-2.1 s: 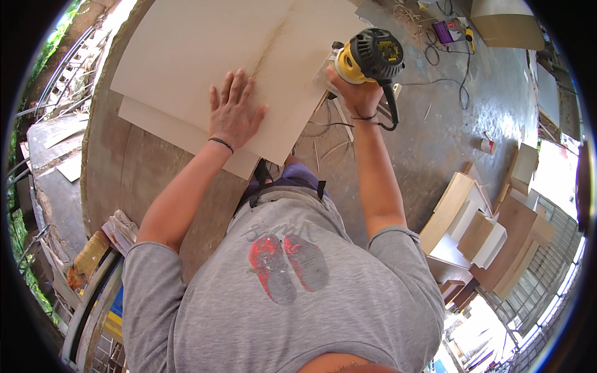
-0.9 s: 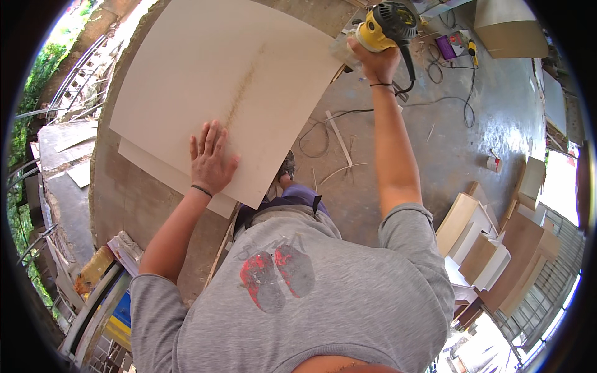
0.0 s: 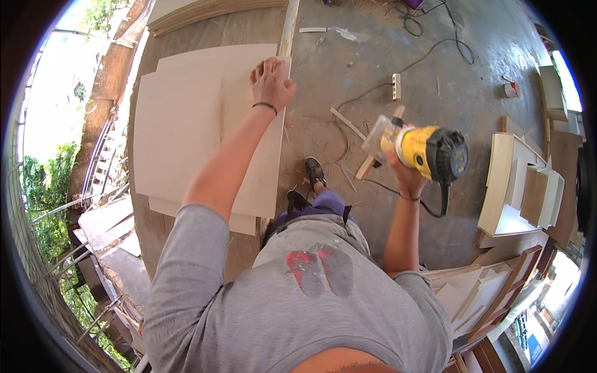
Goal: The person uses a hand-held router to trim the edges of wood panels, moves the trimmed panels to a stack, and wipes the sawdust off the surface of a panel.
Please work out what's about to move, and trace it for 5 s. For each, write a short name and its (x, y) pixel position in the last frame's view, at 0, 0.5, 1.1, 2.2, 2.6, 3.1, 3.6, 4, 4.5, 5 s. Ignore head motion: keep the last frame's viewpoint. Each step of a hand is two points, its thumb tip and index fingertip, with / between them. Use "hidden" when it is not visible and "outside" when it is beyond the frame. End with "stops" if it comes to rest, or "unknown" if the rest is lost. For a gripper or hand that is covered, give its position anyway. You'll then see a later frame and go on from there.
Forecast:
yellow and black hand-held router: (423, 151) (448, 199) (388, 195) (296, 172) (297, 181) (301, 207) (303, 218) (349, 232) (315, 202) (296, 193)
pale wood panel with brown stain: (211, 131) (212, 134) (221, 146) (222, 140) stops
left hand: (287, 81)/(283, 64) (320, 121)/(317, 120) (268, 243)/(250, 212) (242, 213)/(225, 186) (241, 210)/(224, 184) (242, 208)/(223, 180) (242, 207)/(221, 178) (296, 204)/(275, 177) (262, 210)/(255, 188) (260, 211)/(257, 190)
right hand: (386, 150)/(410, 129) (420, 192)/(451, 181) (353, 202)/(373, 175) (274, 197)/(277, 175) (275, 205)/(280, 187) (277, 224)/(279, 209) (282, 234)/(284, 224) (316, 238)/(327, 223) (291, 221)/(295, 204) (274, 215)/(276, 199)

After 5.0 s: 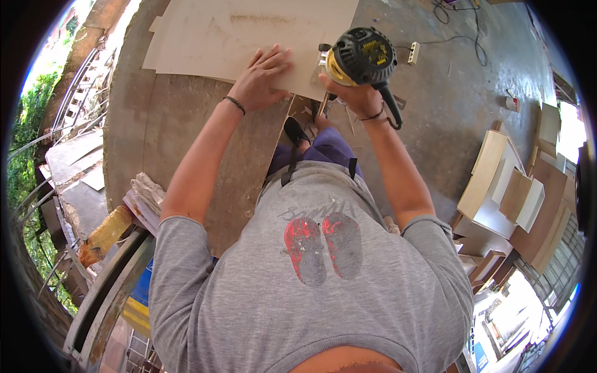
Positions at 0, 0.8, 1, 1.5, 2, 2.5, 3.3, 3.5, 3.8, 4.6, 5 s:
yellow and black hand-held router: (358, 60) (400, 124) (403, 121) (345, 99) (358, 61) (368, 20) outside outside outside outside outside
left hand: (285, 92)/(293, 65) (308, 99)/(307, 86) (316, 102)/(313, 85) (286, 42)/(268, 23) (289, 48)/(271, 26) (286, 52)/(270, 30) (280, 62)/(266, 38) (279, 65)/(265, 39) (278, 66)/(264, 39) (273, 72)/(258, 44) (334, 44)/(323, 17)
right hand: (321, 81)/(329, 64) (356, 130)/(377, 108) (361, 125)/(378, 107) (316, 109)/(326, 91) (322, 77)/(330, 64) (335, 37)/(341, 25) outside outside outside outside outside

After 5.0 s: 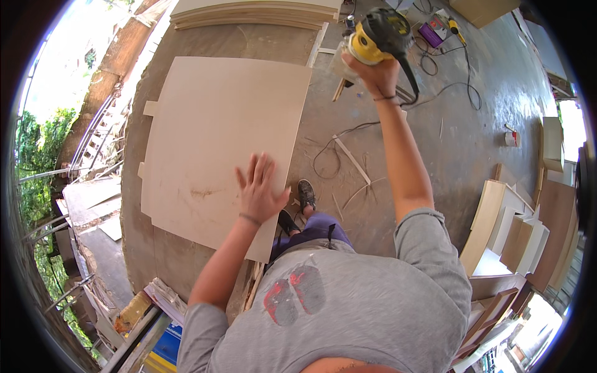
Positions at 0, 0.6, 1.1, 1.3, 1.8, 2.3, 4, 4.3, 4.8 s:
yellow and black hand-held router: (377, 38) (393, 149) (356, 126) (324, 126) (306, 137) (297, 212) (386, 269) (389, 270) (378, 259)
pale wood panel with brown stain: (227, 147) (227, 147) (227, 147) (227, 147) (227, 147) (227, 147) (216, 166) (212, 177) (210, 187)
left hand: (286, 189)/(273, 161) (301, 106)/(300, 92) (278, 237)/(276, 215) (261, 248)/(255, 228) (236, 243)/(235, 225) (238, 234)/(238, 217) (226, 245)/(218, 220) (305, 231)/(307, 207) (272, 265)/(276, 242)
right hand: (346, 56)/(361, 43) (358, 161)/(375, 141) (322, 149)/(332, 124) (297, 155)/(304, 131) (281, 165)/(291, 143) (272, 231)/(275, 215) (354, 263)/(385, 254) (359, 264)/(389, 256) (344, 261)/(369, 245)

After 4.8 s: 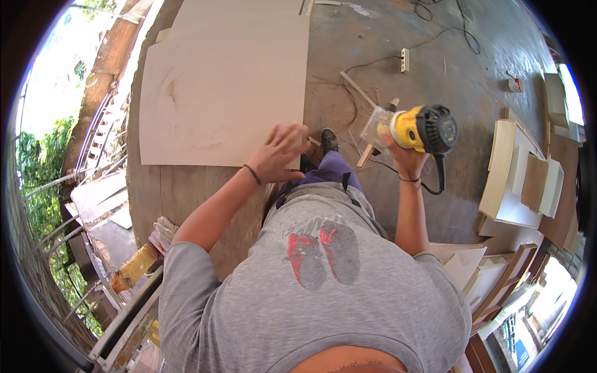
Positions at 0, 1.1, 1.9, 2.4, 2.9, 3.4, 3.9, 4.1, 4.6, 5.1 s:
yellow and black hand-held router: (417, 129) (322, 68) (322, 112) (324, 140) (372, 149) (350, 137) (322, 136) (328, 113) (326, 64) (325, 21)
left hand: (298, 172)/(301, 140) (250, 145)/(237, 103) (251, 140)/(237, 101) unknown
right hand: (382, 136)/(404, 116) (295, 98)/(301, 79) (293, 134)/(296, 116) (295, 162)/(299, 146) (332, 159)/(345, 140) (313, 155)/(320, 134) (298, 143)/(300, 126) (302, 129)/(303, 117) (298, 89)/(302, 73) (299, 50)/(308, 31)

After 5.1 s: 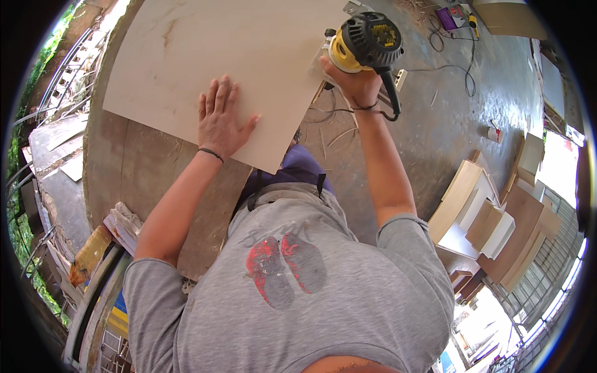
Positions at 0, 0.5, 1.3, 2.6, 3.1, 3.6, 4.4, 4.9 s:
yellow and black hand-held router: (364, 44) (376, 16) outside (329, 123) (367, 52) (390, 4) (458, 128) (469, 179)
right hand: (321, 63)/(339, 45) (338, 32)/(358, 17) (364, 3)/outside (307, 116)/(321, 93) (328, 61)/(340, 48) (354, 16)/(372, 6) (444, 121)/(467, 120) (461, 168)/(471, 170)

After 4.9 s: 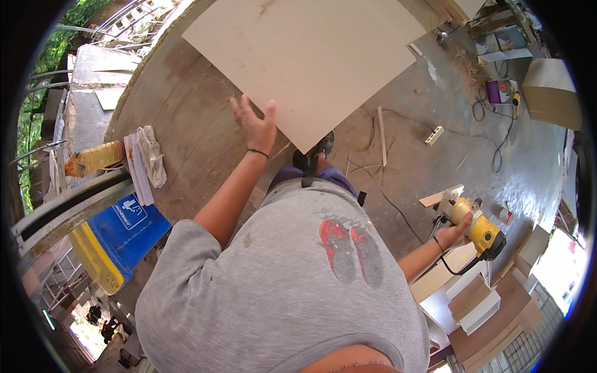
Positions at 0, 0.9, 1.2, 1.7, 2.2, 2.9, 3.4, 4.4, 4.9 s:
yellow and black hand-held router: (474, 227) (472, 241) (479, 232) (482, 228) (494, 226) (488, 237) (493, 238) (486, 221) (461, 216)
pale wood panel with brown stain: (300, 51) (288, 35) (291, 0) outside outside outside outside hidden hidden
pale wood panel with brown streak: (396, 17) (396, 17) (396, 17) (396, 17) (396, 17) (396, 17) (396, 17) (319, 39) (321, 49)
left hand: (275, 103)/(255, 94) (230, 55)/(231, 64) outside outside outside outside outside (252, 91)/(238, 98) (268, 104)/(254, 105)
right hand: (470, 212)/(478, 221) (469, 227)/(478, 231) (475, 219)/(482, 223) (481, 219)/(484, 223) (494, 214)/(496, 220) (491, 225)/(488, 238) (496, 222)/(491, 232) (482, 214)/(487, 214) (448, 206)/(466, 205)

